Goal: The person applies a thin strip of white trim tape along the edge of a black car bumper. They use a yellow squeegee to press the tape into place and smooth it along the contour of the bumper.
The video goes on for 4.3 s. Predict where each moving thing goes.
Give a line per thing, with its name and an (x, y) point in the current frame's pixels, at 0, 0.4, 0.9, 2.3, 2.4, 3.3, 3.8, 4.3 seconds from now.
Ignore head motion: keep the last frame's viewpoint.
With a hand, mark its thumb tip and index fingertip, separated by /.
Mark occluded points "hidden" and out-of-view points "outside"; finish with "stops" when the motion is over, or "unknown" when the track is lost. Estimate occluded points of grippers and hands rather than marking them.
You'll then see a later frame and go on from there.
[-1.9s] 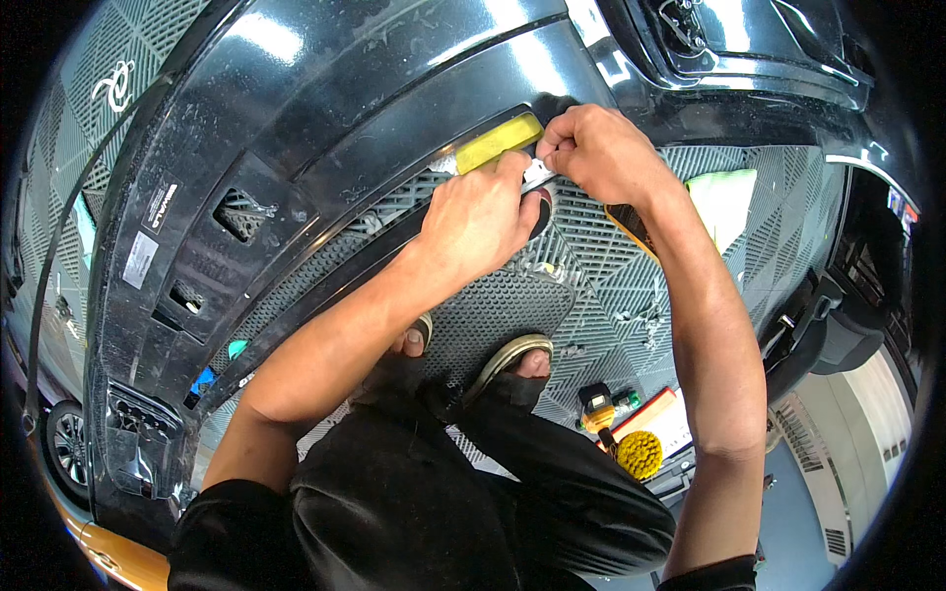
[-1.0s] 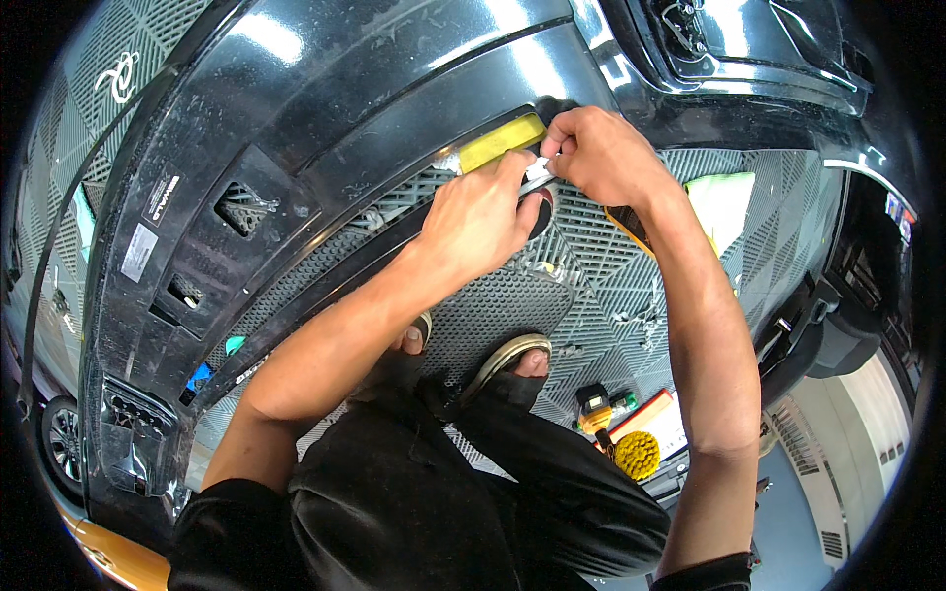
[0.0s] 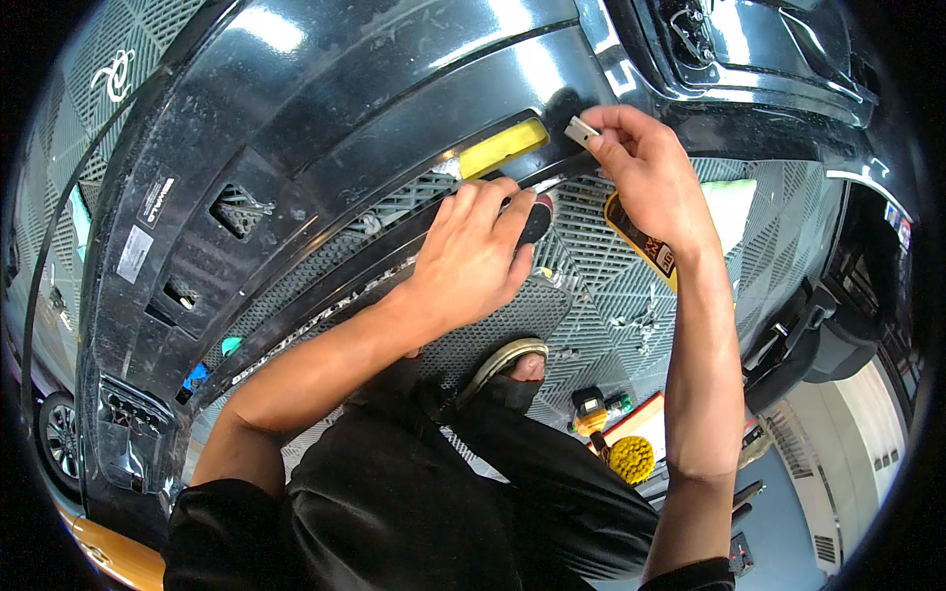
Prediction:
small metal razor blade: (581, 133) (582, 154) (576, 174) (536, 203) (538, 202) (527, 207) hidden hidden
left hand: (520, 248)/(528, 196) (530, 241)/(539, 188) (505, 254)/(515, 204) (513, 222)/(515, 207) stops
right hand: (591, 137)/(586, 132) (592, 162)/(585, 154) (580, 183)/(582, 162) (542, 213)/(546, 192) (543, 212)/(551, 194) (535, 200)/(524, 222) (534, 202)/(517, 227) (530, 205)/(518, 229)

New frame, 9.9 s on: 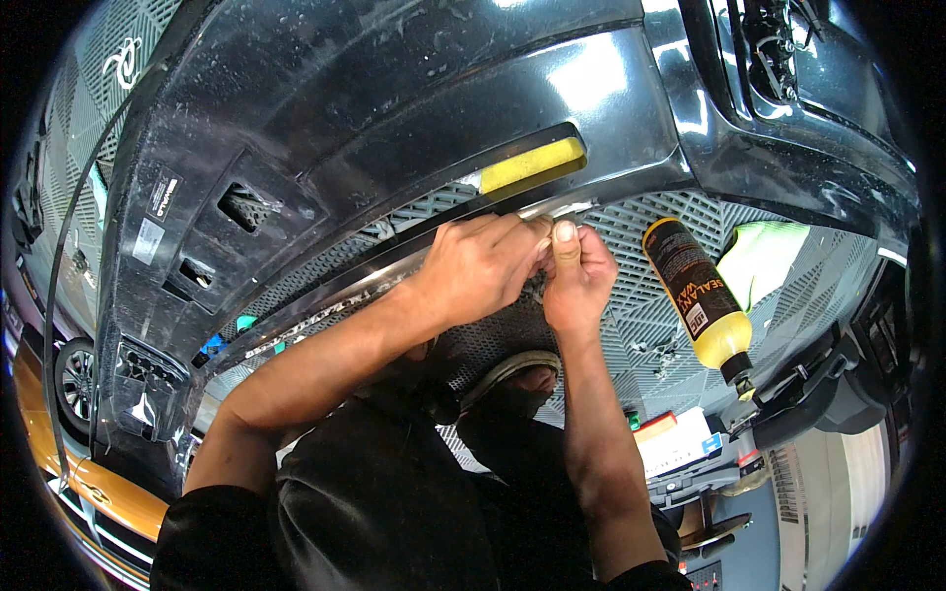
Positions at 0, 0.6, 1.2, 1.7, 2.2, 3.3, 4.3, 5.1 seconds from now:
left hand: (533, 253)/(543, 225) (535, 244)/(548, 228) (533, 241)/(546, 226) (533, 242)/(548, 225) (532, 251)/(543, 225) (535, 242)/(546, 224) (535, 243)/(547, 225) (518, 239)/(539, 209)
right hand: (563, 224)/(544, 247) (562, 225)/(542, 251) (561, 223)/(540, 248) (560, 223)/(540, 247) (560, 222)/(540, 247) (562, 222)/(543, 250) (564, 221)/(542, 247) (562, 199)/(552, 240)

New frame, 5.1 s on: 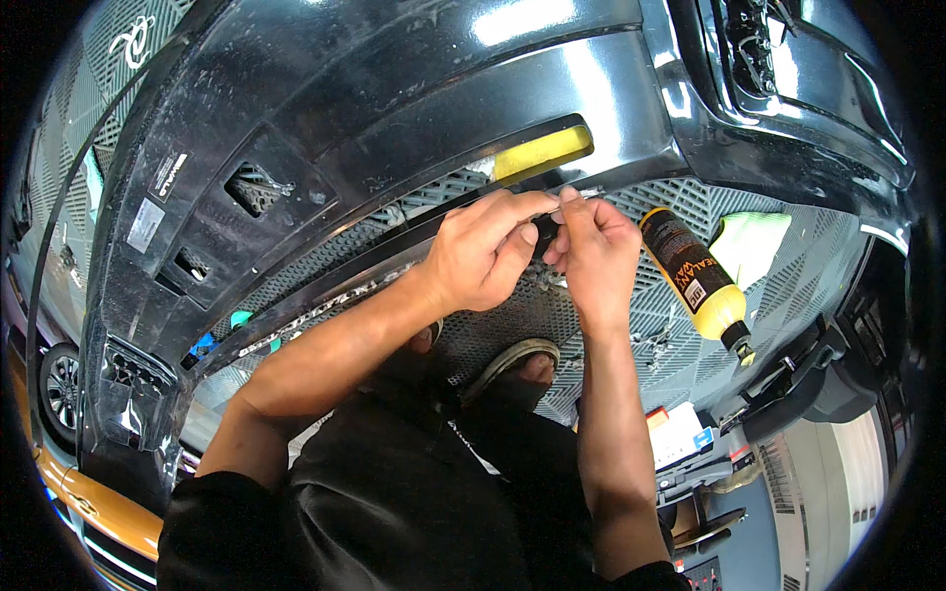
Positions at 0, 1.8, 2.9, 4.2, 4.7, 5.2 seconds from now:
small metal razor blade: (556, 213) (611, 208) (551, 220) (557, 220) (581, 208) (570, 214)
left hand: (528, 223)/(549, 194) (544, 261)/(551, 203) (497, 271)/(506, 229) (538, 240)/(537, 218) (538, 230)/(543, 217) (512, 263)/(512, 243)
right hand: (566, 188)/(556, 227) (619, 220)/(617, 201) (585, 238)/(556, 202) (572, 235)/(560, 209) (580, 229)/(582, 196) (600, 237)/(581, 212)

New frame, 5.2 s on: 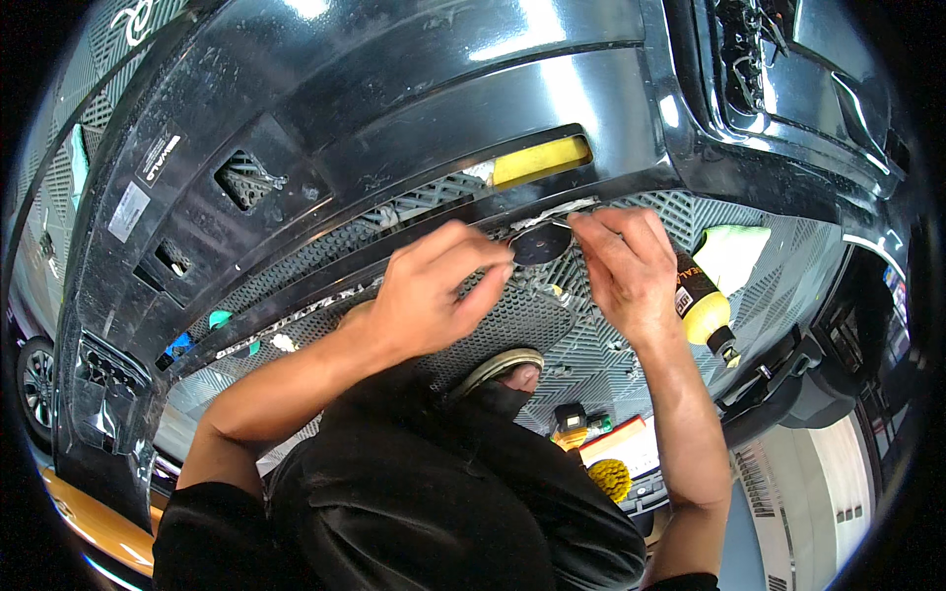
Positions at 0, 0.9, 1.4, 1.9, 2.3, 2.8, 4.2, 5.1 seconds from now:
small metal razor blade: (563, 222) (550, 224) (537, 228) (531, 234) (538, 231) (543, 232) (552, 224) (553, 222)
left hand: (505, 268)/(506, 248) (504, 223)/(543, 236) stops
right hand: (590, 245)/(575, 220) (573, 245)/(555, 224) (569, 251)/(546, 229) (565, 263)/(542, 233) (572, 262)/(546, 231) (579, 262)/(550, 231) (587, 248)/(561, 220) (589, 244)/(561, 216)

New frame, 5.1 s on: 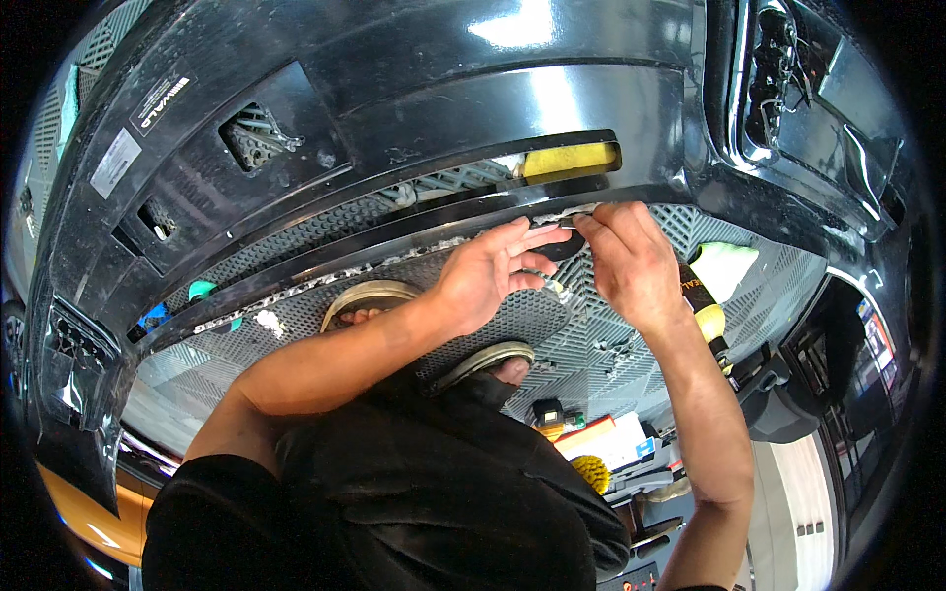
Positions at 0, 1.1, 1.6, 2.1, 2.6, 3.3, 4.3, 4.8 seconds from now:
small metal razor blade: (569, 222) (565, 220) (585, 222) (568, 219) (582, 218) stops
right hand: (600, 247)/(580, 217) (593, 248)/(574, 217) (613, 248)/(595, 218) (600, 250)/(578, 216) (606, 247)/(593, 219) (608, 248)/(595, 222) (610, 253)/(597, 230) (611, 245)/(600, 221)

